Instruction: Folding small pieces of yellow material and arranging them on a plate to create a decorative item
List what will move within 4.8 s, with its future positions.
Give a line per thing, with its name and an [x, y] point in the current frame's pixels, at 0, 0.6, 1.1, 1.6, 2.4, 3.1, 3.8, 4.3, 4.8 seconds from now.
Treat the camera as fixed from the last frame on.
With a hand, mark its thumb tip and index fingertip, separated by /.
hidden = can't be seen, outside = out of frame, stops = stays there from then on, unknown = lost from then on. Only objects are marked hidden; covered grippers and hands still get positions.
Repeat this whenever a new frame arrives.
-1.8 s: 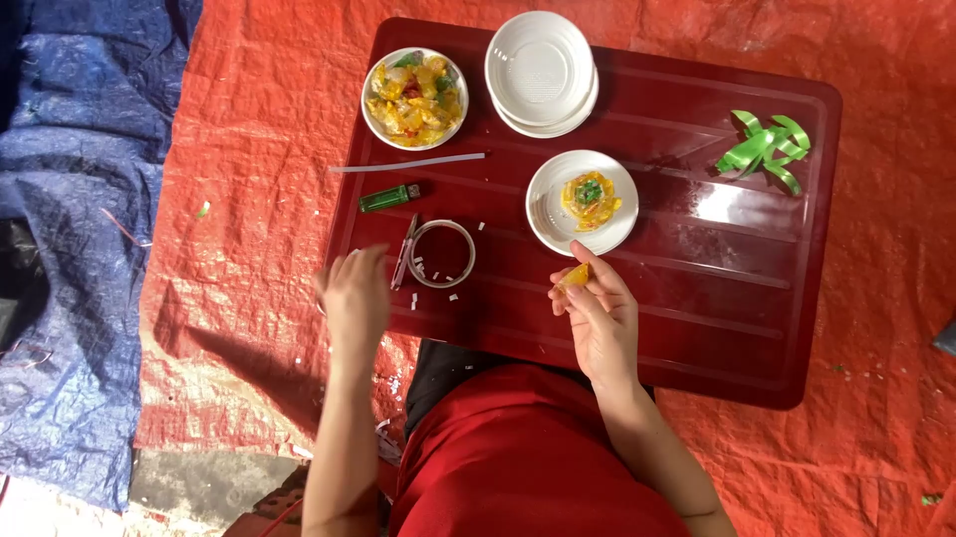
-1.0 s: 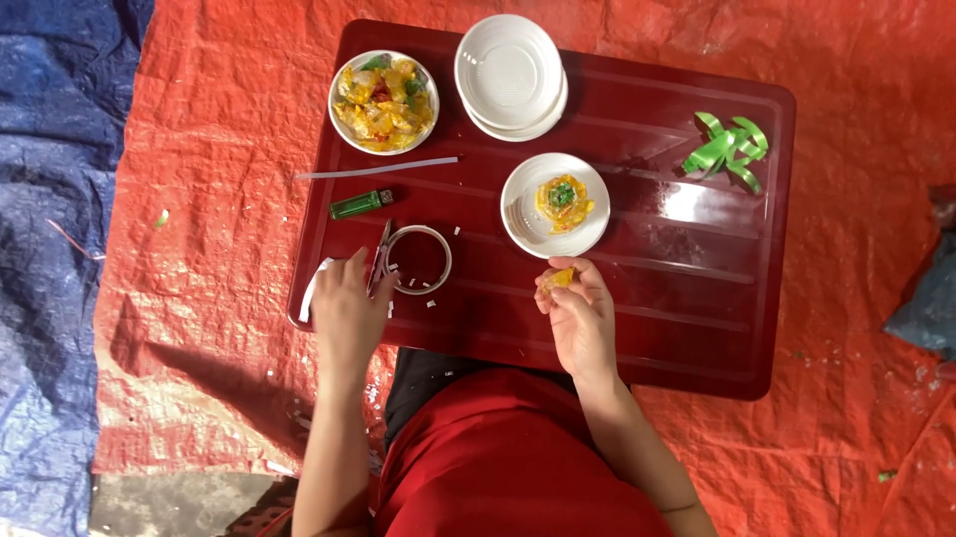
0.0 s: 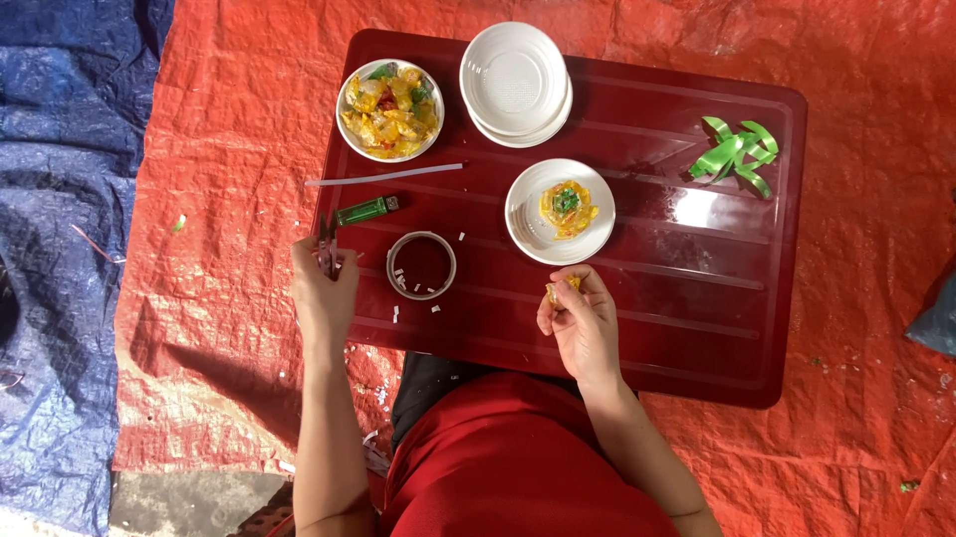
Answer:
folded yellow wrapper piece: [566, 286] [565, 295] [562, 309] [558, 324] [578, 335] [567, 341] [563, 340] [561, 339] [545, 339]
pink thread snips: [327, 251] [396, 245] [458, 311] [501, 345] [541, 370] [527, 367] [529, 364] [525, 359] [441, 309]
white tape roll: [421, 265] [433, 274] [503, 297] [528, 303] [530, 303] [516, 306] [506, 312] [504, 311] [485, 319]
left hand: [351, 258]/[324, 244] [413, 267]/[393, 258] [446, 279]/[459, 282] [474, 308]/[481, 306] [525, 384]/[528, 410] [521, 381]/[533, 392] [515, 376]/[528, 398] [511, 374]/[530, 396] [452, 306]/[462, 287]
right hand: [560, 282]/[556, 277] [548, 300]/[549, 283] [530, 312]/[507, 297] [525, 328]/[519, 328] [555, 348]/[549, 330] [537, 355]/[534, 343] [532, 364]/[530, 344] [538, 354]/[531, 337] [529, 355]/[506, 333]

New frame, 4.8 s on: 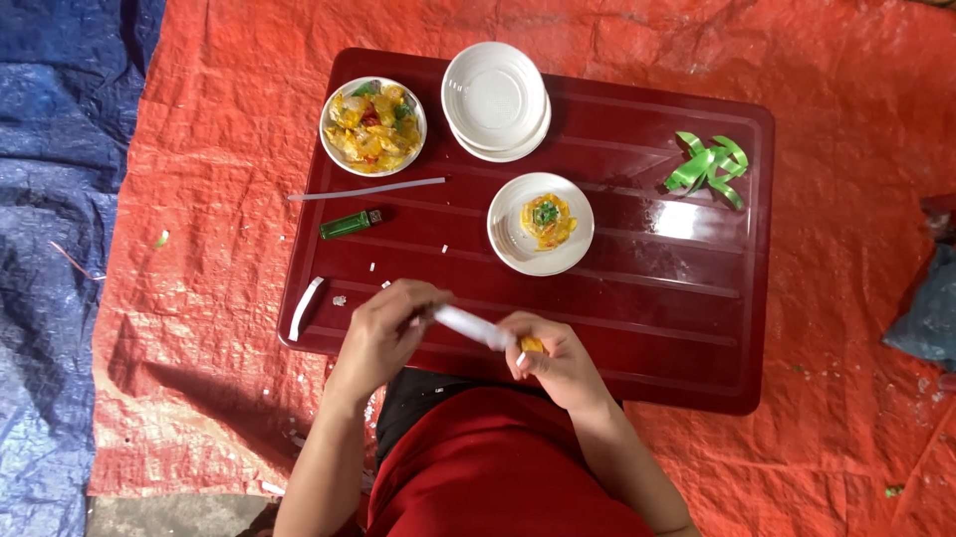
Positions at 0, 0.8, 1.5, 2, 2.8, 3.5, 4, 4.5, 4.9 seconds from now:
folded yellow wrapper piece: [530, 345] [554, 333] [538, 352] [559, 315] [531, 312] [520, 317] [528, 316] [533, 309] [535, 302]
pink thread snips: [429, 318] [344, 270] [355, 286] stops
white tape roll: [471, 325] [401, 270] stops
left hand: [438, 312]/[448, 294] [354, 288]/[331, 265] [536, 390]/[539, 383] [498, 339]/[496, 334] [516, 323]/[491, 277] [511, 323]/[486, 271] [507, 327]/[471, 270] [487, 322]/[458, 261] [509, 349]/[523, 330]
right hand: [515, 360]/[492, 339] [547, 362]/[528, 302] [521, 396]/[510, 302] [558, 328]/[546, 267] [561, 316]/[546, 264] [531, 331]/[522, 339] [524, 334]/[525, 341] [532, 319]/[542, 339] [529, 315]/[533, 334]

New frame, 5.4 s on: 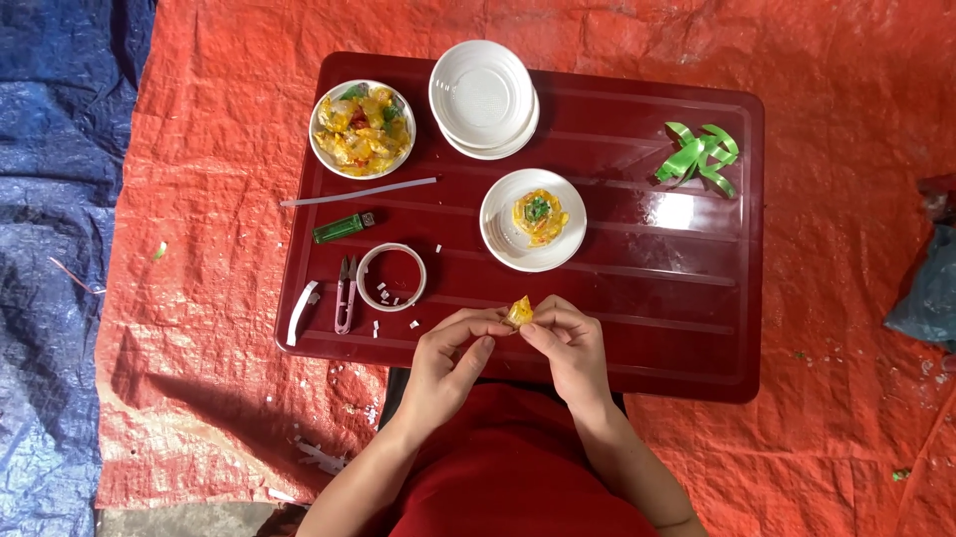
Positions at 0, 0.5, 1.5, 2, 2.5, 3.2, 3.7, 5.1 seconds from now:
left hand: [491, 339]/[514, 333] [487, 336]/[508, 331] [480, 339]/[496, 320] [494, 332]/[492, 334] [499, 327]/[497, 336] [498, 324]/[504, 320] [499, 321]/[496, 322] [490, 321]/[489, 323]
right hand: [517, 328]/[524, 345] [514, 328]/[522, 343] [513, 323]/[525, 336] [494, 331]/[511, 346] [502, 332]/[514, 350] [510, 316]/[510, 336] [509, 319]/[505, 333] [503, 321]/[501, 331]

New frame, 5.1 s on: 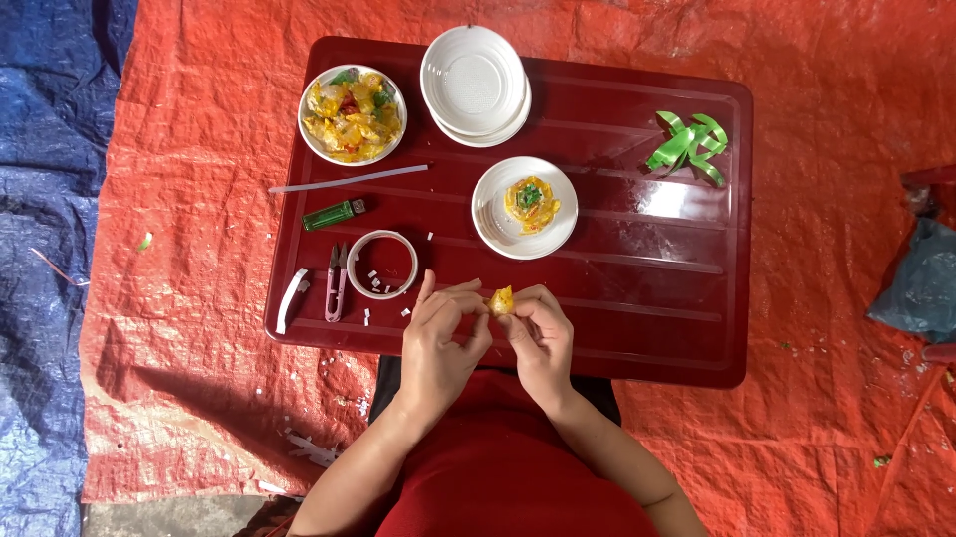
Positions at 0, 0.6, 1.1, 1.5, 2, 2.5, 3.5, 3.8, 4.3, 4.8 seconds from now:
folded yellow wrapper piece: [502, 301] [506, 291] [472, 320] [477, 300] [486, 252] [522, 217] [522, 216] [522, 216] hidden hidden
left hand: [485, 310]/[483, 312] [418, 328]/[430, 332] [469, 322]/[474, 290] [473, 305]/[470, 292] [491, 257]/[481, 243] [514, 222]/[518, 212] [518, 226]/[523, 220] [519, 225]/[522, 220] [522, 232]/[508, 221] [506, 234]/[508, 179]
right hand: [497, 311]/[496, 322] [505, 302]/[500, 314] [481, 325]/[485, 337] [493, 303]/[492, 332] [588, 237]/[589, 225] [536, 235]/[574, 148] [530, 232]/[567, 147] [526, 233]/[556, 152] [528, 232]/[552, 162] [519, 235]/[550, 163]

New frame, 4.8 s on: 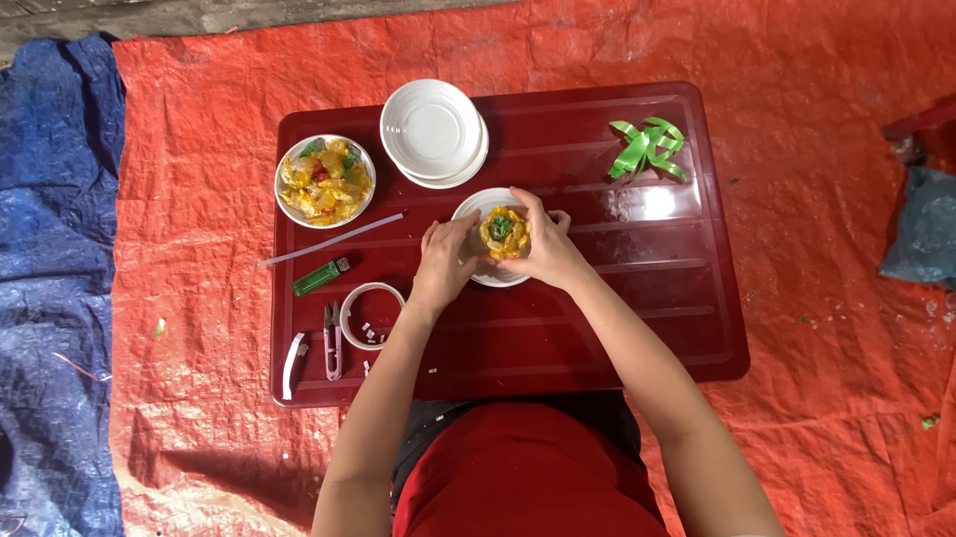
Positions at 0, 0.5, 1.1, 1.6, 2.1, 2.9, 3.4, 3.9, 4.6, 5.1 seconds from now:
left hand: [486, 263]/[477, 212] [498, 269]/[480, 212] [497, 270]/[480, 218] [495, 271]/[477, 220] [493, 272]/[474, 219] [489, 269]/[470, 220] [473, 266]/[459, 215] [484, 276]/[469, 229] [324, 226]/[312, 211] [325, 186]/[317, 180]
right hand: [498, 262]/[512, 190] [502, 265]/[511, 190] [500, 269]/[513, 181] [500, 263]/[522, 227] [503, 264]/[518, 223] [504, 254]/[519, 223] [518, 254]/[527, 219] [518, 252]/[523, 208] [538, 290]/[536, 274] [528, 307]/[523, 300]

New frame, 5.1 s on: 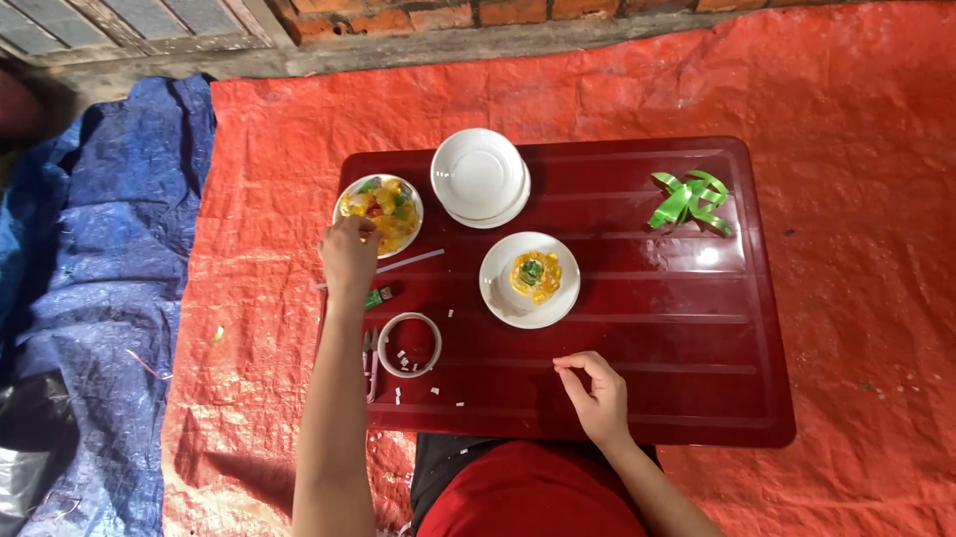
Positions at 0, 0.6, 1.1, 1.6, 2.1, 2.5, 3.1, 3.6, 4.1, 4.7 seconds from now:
folded yellow wrapper piece: hidden [353, 226] [445, 294] [502, 359] [509, 383] [512, 380] [513, 390] [402, 352] [400, 369] [477, 373]
left hand: [376, 237]/[371, 231] [353, 235]/[360, 224] [436, 305]/[430, 284] [490, 376]/[486, 355] [503, 413]/[504, 367] [515, 391]/[503, 381] [516, 401]/[519, 379] [411, 369]/[398, 335] [398, 384]/[405, 345] [482, 394]/[467, 358]
right hand: [561, 373]/[556, 365] [560, 370]/[555, 362] [535, 349]/[526, 344] [527, 376]/[524, 365] [523, 398]/[530, 396] [523, 385]/[528, 387] [534, 390]/[528, 397] [490, 430]/[480, 428] [449, 500]/[429, 479] [496, 395]/[495, 387]

